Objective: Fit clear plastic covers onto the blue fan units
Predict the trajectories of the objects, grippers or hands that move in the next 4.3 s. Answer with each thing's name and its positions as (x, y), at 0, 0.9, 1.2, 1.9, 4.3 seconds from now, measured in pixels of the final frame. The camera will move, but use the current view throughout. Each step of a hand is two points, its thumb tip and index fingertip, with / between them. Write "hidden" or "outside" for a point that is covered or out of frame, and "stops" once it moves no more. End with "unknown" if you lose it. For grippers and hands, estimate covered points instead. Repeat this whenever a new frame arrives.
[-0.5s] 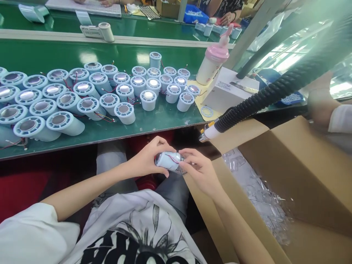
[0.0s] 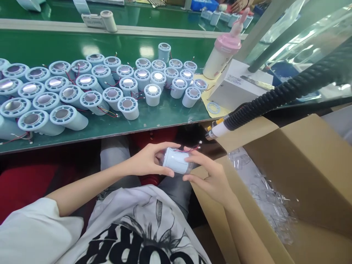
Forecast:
light blue fan unit: (176, 161) (177, 165) (178, 166) (182, 168) (202, 45)
clear plastic cover: (180, 161) (179, 166) (181, 167) (185, 169) (202, 45)
left hand: (175, 177)/(181, 147) (168, 182)/(185, 151) (169, 182)/(186, 152) (174, 181)/(189, 155) (171, 122)/(167, 116)
right hand: (182, 175)/(183, 160) (190, 163)/(187, 157) (191, 153)/(185, 160) (193, 151)/(178, 177) unknown

